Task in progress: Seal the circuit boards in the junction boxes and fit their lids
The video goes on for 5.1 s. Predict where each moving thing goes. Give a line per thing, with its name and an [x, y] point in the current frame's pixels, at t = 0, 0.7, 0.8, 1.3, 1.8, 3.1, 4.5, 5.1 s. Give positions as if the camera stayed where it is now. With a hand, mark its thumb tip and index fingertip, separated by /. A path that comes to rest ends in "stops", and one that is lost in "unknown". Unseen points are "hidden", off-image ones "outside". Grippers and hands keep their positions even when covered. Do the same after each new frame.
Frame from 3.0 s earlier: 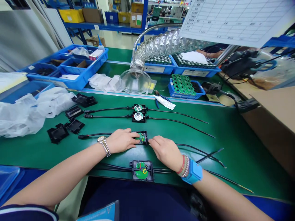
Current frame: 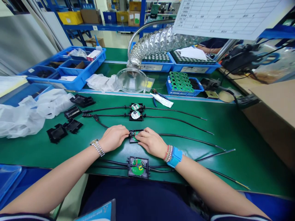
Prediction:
black junction box with circuit board and cables: [136, 136] [135, 137] [136, 135] [137, 134] [138, 152] stops
black junction box with circuit board and cables: [136, 115] [136, 115] [136, 115] [136, 115] [136, 115] [137, 126] stops
left hand: [128, 135]/[128, 137] [126, 138]/[126, 137] [127, 140]/[129, 132] [135, 142]/[140, 136] [130, 154]/[137, 146] [135, 122]/[133, 124] [134, 136]/[138, 133] [135, 136]/[138, 133]
right hand: [138, 143]/[135, 139] [140, 143]/[134, 135] [146, 140]/[141, 129] [147, 136]/[144, 137] [151, 154]/[149, 154] [146, 130]/[144, 128] [145, 125]/[141, 124] [147, 124]/[147, 126]

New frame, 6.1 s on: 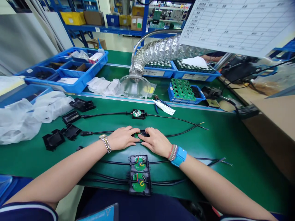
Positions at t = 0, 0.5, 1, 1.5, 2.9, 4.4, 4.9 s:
black junction box with circuit board and cables: [140, 135] [138, 136] [137, 137] [138, 136] [138, 138] [140, 137] [140, 162]
left hand: [136, 145]/[138, 142] [130, 137]/[134, 133] [129, 131]/[126, 136] [130, 136]/[129, 138] [130, 137]/[131, 138] [137, 145]/[142, 138] [136, 173]/[142, 162]
right hand: [142, 144]/[138, 137] [140, 144]/[137, 141] [140, 143]/[137, 140] [140, 142]/[135, 136] [142, 145]/[138, 135] [149, 139]/[147, 142] [154, 164]/[149, 164]

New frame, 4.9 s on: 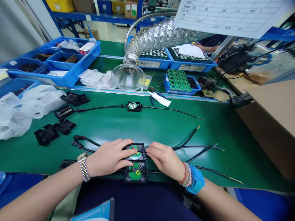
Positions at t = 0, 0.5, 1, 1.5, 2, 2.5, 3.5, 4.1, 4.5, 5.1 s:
black junction box with circuit board and cables: [134, 106] [134, 106] [134, 107] [138, 123] [137, 124] [137, 125] stops
left hand: [131, 162]/[137, 151] [131, 163]/[137, 155] [124, 109]/[126, 105] [131, 120]/[130, 121] [133, 119]/[132, 122] [134, 137]/[136, 130] [134, 134]/[137, 130] [134, 134]/[137, 129] [134, 134]/[137, 131] [125, 122]/[125, 122]
right hand: [149, 152]/[144, 153] [154, 158]/[145, 155] [146, 109]/[143, 106] [155, 117]/[151, 118] [147, 128]/[146, 130] [146, 130]/[146, 130] [148, 122]/[147, 125] [146, 124]/[143, 124] [138, 132]/[136, 127] [137, 131]/[134, 128]

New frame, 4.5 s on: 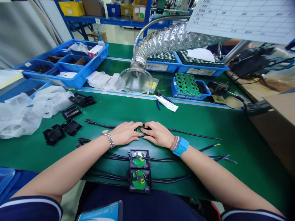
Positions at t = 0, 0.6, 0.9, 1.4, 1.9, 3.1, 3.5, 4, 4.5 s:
left hand: [139, 139]/[142, 135] [130, 126]/[130, 126] [134, 128]/[133, 129] [131, 128]/[130, 132] [132, 131]/[131, 132] [141, 138]/[145, 132] [140, 139]/[142, 129] [138, 141]/[141, 128] [131, 132]/[132, 132]
right hand: [144, 137]/[141, 131] [142, 136]/[139, 133] [143, 136]/[139, 134] [141, 136]/[137, 130] [141, 137]/[137, 129] [151, 133]/[148, 134] stops

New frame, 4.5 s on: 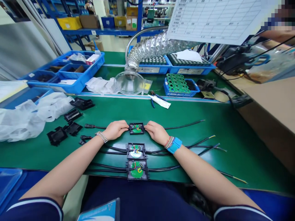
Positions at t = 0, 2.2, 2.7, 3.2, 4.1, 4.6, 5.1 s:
black plastic junction box lid: [57, 136] [57, 136] [57, 136] [57, 136] [57, 136] [73, 137] [72, 127]
black plastic junction box lid: [73, 128] [73, 128] [73, 128] [73, 128] [73, 128] [69, 126] [61, 111]

